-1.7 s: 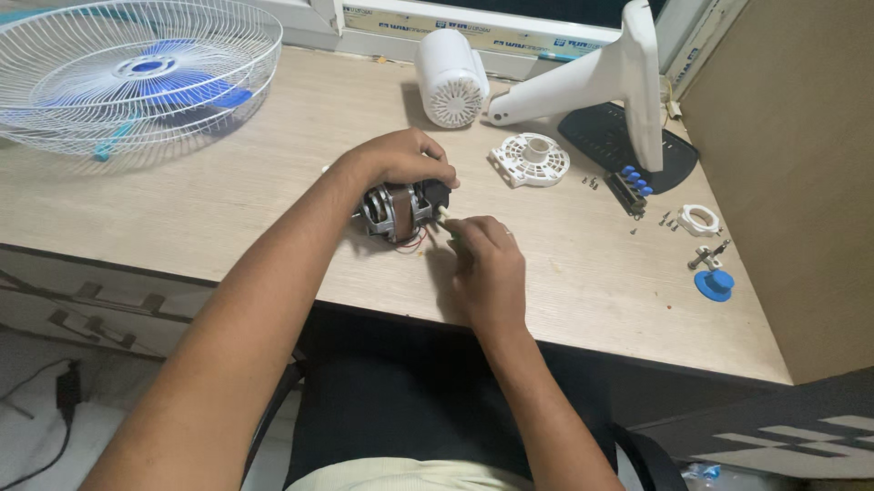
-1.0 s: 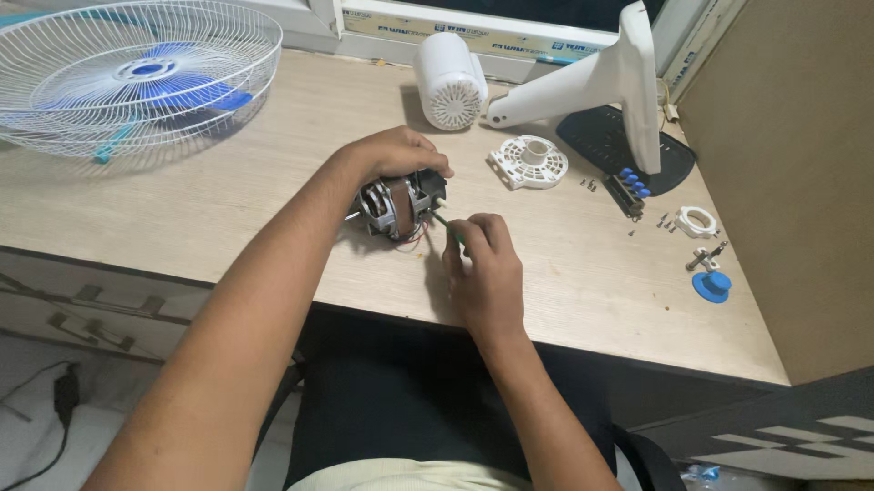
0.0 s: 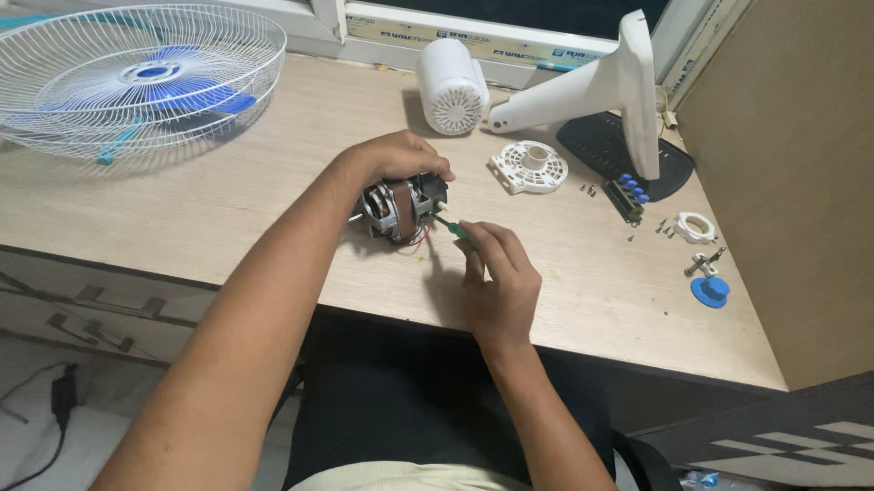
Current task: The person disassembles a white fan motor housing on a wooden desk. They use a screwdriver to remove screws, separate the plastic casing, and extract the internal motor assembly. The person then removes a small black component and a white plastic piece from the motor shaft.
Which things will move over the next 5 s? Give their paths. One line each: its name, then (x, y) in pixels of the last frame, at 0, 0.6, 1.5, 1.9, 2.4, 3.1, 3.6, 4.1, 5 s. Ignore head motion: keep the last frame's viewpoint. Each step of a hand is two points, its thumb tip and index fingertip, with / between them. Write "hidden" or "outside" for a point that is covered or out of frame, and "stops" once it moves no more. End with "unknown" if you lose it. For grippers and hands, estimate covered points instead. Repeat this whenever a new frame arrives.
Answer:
green screwdriver: (457, 230) (456, 228) (456, 226) (453, 228) (455, 228) (455, 228) (451, 229) (452, 227) (510, 241)
right hand: (463, 242)/(465, 221) (467, 242)/(464, 227) (461, 243)/(467, 233) (460, 245)/(463, 228) (465, 246)/(465, 230) (461, 244)/(463, 237) (456, 249)/(452, 240) (467, 247)/(463, 228) (511, 230)/(498, 218)

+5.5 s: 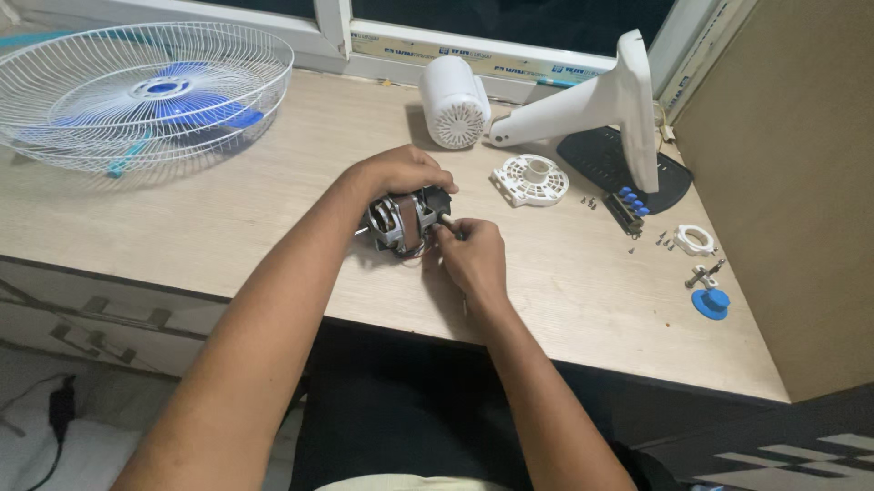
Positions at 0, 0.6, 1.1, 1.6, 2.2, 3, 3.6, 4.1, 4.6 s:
left hand: (452, 190)/(442, 194) (454, 189)/(441, 192) (465, 162)/(441, 191) stops

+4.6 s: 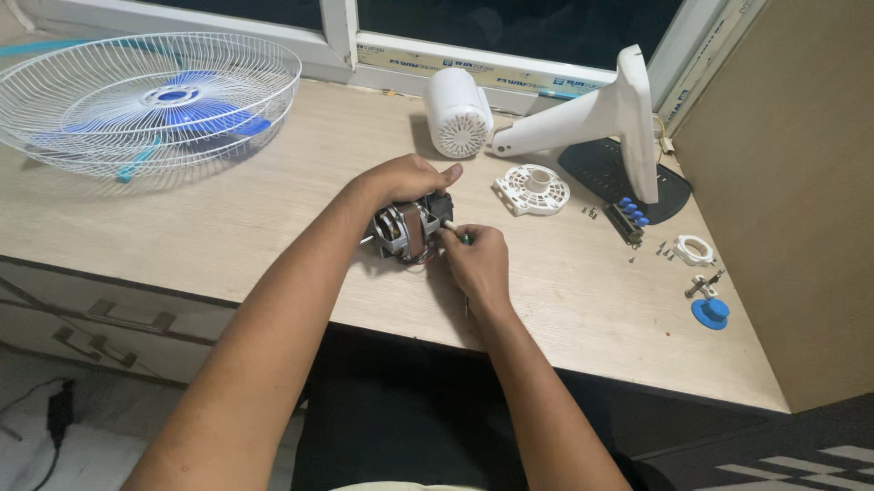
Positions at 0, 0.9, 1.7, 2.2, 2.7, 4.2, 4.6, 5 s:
green screwdriver: (466, 263) (465, 264) (465, 262) (463, 263) (463, 266) (466, 265) (466, 265) (484, 264)
small metal screw: hidden hidden hidden hidden hidden (441, 240) (439, 244) (457, 260)
left hand: (462, 170)/(442, 201) (463, 172)/(442, 201) (461, 172)/(440, 202) (462, 172)/(440, 200) (462, 172)/(441, 198) (464, 173)/(441, 202) (465, 215)/(440, 210) (450, 215)/(441, 205)
right hand: (441, 232)/(444, 242) (440, 230)/(441, 242) (438, 236)/(443, 244) (438, 236)/(442, 241) (436, 235)/(445, 238) (446, 234)/(447, 244) (445, 239)/(450, 250) (456, 263)/(463, 258)

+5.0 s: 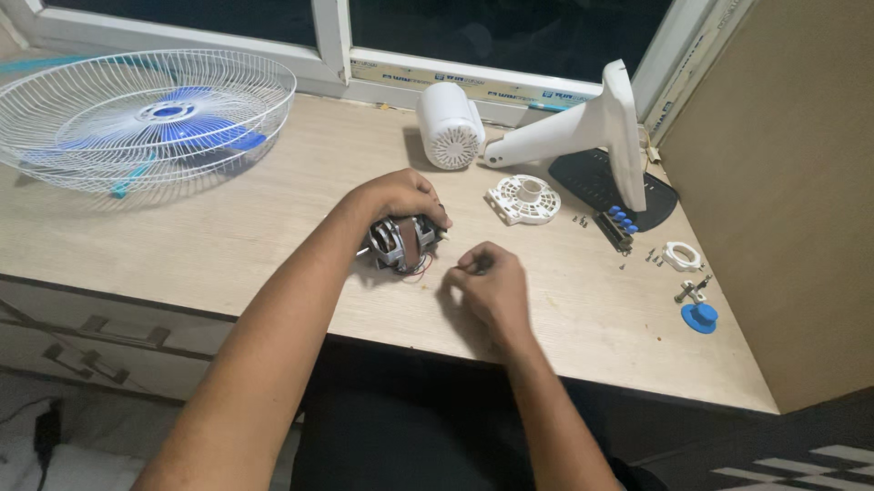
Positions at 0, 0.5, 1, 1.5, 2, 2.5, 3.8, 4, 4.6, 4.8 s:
green screwdriver: (479, 274) hidden hidden hidden hidden (482, 246) (486, 254) stops
small metal screw: (452, 270) (621, 269) stops
left hand: (445, 227)/(436, 216) (444, 228)/(434, 217) (444, 229)/(436, 217) (445, 230)/(436, 216) (446, 228)/(436, 217) (444, 236)/(434, 222) (463, 185)/(441, 222) stops
right hand: (451, 274)/(458, 268) (621, 274)/(629, 266) (621, 274)/(634, 270) (622, 274)/(632, 273) (573, 269)/(589, 260) (460, 253)/(461, 243) (451, 252)/(443, 213) (453, 251)/(446, 217) (439, 256)/(438, 215) (434, 264)/(435, 220)

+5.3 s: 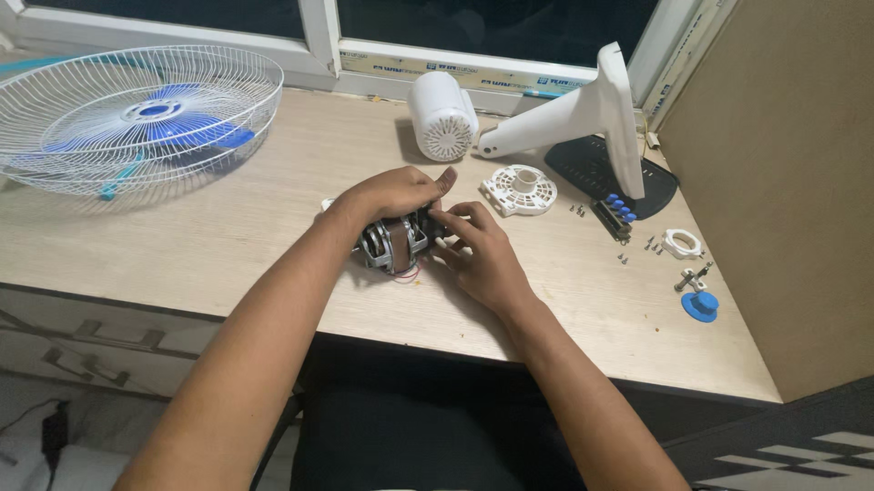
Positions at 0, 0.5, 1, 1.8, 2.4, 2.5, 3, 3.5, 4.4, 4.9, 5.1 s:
small black cover plate: (437, 228) (436, 229) (435, 228) (439, 238) (479, 205) (476, 205) (471, 208) (491, 208) (521, 249) stops
white plastic gear shaft: hidden hidden hidden hidden (435, 238) (435, 238) (435, 239) (435, 237) (434, 238) (440, 244) (469, 246)
right hand: (437, 253)/(429, 212) (430, 257)/(427, 214) (423, 251)/(428, 207) (448, 234)/(442, 222) (487, 214)/(490, 201) (487, 216)/(491, 210) (485, 220)/(484, 211) (502, 203)/(502, 196) (431, 249)/(442, 250) (449, 258)/(453, 255) (478, 261)/(484, 263)

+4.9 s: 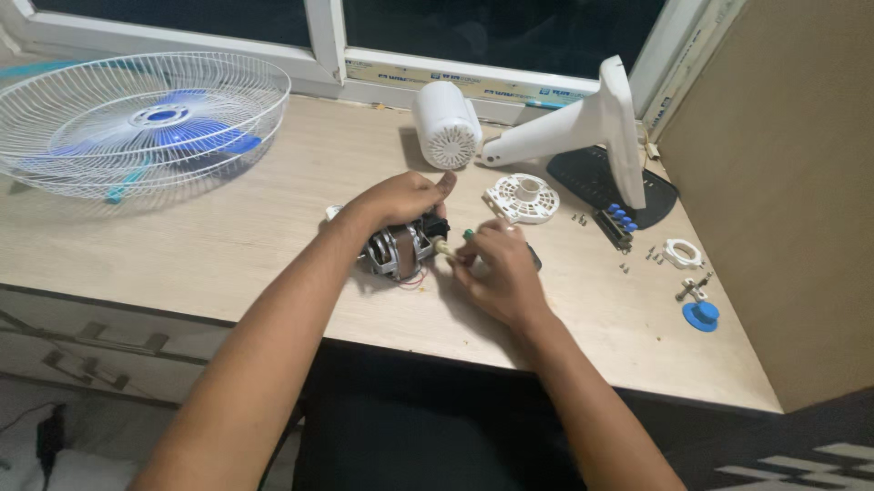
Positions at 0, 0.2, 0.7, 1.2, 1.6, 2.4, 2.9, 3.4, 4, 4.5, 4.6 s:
white plastic gear shaft: (447, 251) (475, 253) (483, 257) (489, 255) (522, 235) (545, 246) (554, 249) (556, 248) (551, 256) (558, 253) (558, 253)
left hand: (458, 177)/(440, 220) (459, 177)/(446, 217) (455, 177)/(445, 215) (437, 170)/(434, 208) (437, 171)/(434, 207) (446, 182)/(441, 222) (443, 175)/(449, 203) (450, 181)/(449, 212) (419, 209)/(407, 199) (407, 294)/(417, 226) (409, 291)/(418, 226)
right hand: (455, 265)/(459, 262) (484, 268)/(490, 270) (498, 260)/(500, 262) (500, 258)/(503, 246) (536, 236)/(538, 240) (549, 245)/(568, 242) (539, 251)/(546, 251) (534, 254)/(542, 251) (532, 259)/(542, 247) (583, 265)/(584, 244) (569, 262)/(578, 244)

